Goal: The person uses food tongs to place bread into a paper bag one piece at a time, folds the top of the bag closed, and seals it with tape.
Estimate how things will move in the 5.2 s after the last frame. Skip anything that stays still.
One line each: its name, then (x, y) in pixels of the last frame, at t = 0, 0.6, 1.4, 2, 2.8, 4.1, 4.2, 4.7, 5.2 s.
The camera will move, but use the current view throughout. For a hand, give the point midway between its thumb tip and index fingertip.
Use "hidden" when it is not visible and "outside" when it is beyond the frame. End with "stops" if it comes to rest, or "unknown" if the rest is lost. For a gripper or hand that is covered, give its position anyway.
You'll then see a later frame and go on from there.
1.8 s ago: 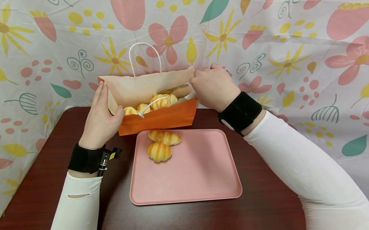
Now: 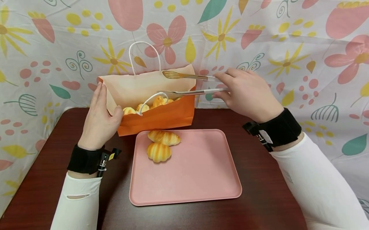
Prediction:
metal food tongs: (202, 84) (214, 91) (224, 110) (215, 134) (194, 152) (188, 158) stops
right hand: (220, 86) (238, 96) (250, 121) (238, 144) (212, 157) (205, 161) (205, 161) (205, 162) (205, 164)

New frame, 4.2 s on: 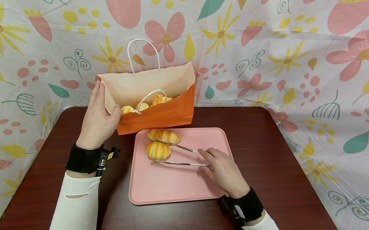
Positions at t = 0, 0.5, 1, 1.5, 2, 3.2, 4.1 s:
metal food tongs: (187, 157) (188, 158) (189, 159) (189, 160) (189, 160) (198, 153) (216, 138)
round ridged bread roll: (158, 151) (159, 152) (159, 153) (159, 155) (160, 154) (168, 145) (185, 126)
right hand: (205, 160) (204, 161) (205, 163) (205, 164) (206, 164) (217, 159) (236, 148)

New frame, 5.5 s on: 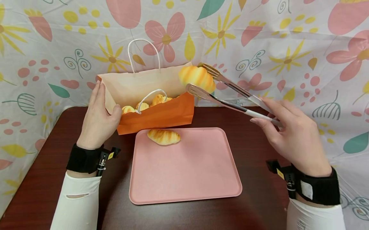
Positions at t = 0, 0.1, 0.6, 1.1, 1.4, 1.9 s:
metal food tongs: (238, 99) (235, 95) (216, 83) (194, 78) (184, 78) (170, 85)
round ridged bread roll: (197, 79) (193, 76) (175, 71) (155, 73) (147, 77) (138, 89)
right hand: (262, 113) (260, 109) (244, 92) (220, 82) (206, 81) (192, 88)

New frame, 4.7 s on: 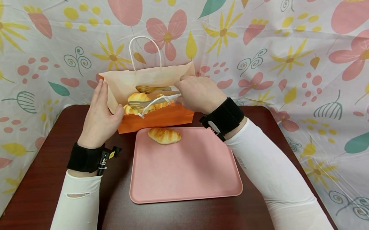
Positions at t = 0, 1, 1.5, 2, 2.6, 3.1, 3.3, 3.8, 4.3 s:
metal food tongs: (166, 93) (165, 93) (165, 91) (172, 86) (189, 84) (205, 91) (210, 95) (224, 110) (222, 126)
right hand: (183, 98) (183, 97) (186, 95) (193, 90) (213, 91) (229, 101) (234, 108) (246, 122) (243, 136)

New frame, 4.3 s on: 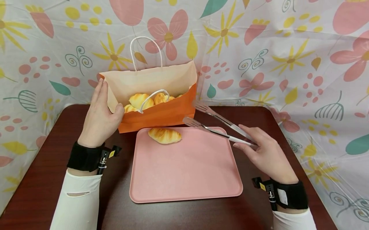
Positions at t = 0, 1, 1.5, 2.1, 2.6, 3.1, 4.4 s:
metal food tongs: (223, 127) (202, 142) (195, 140) stops
right hand: (243, 136) (219, 147) (212, 145) (209, 144) stops

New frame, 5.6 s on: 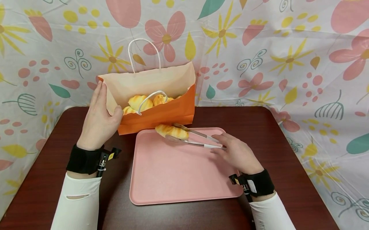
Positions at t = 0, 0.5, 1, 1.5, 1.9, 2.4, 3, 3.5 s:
metal food tongs: (200, 139) (212, 135) (223, 134) (239, 129) (246, 122) (255, 106) (243, 83) (214, 75)
long croissant bread: (172, 132) (183, 127) (192, 124) (209, 116) (216, 106) (222, 88) (203, 64) (171, 63)
right hand: (216, 145) (229, 142) (239, 142) (257, 137) (263, 132) (276, 115) (266, 93) (239, 83)

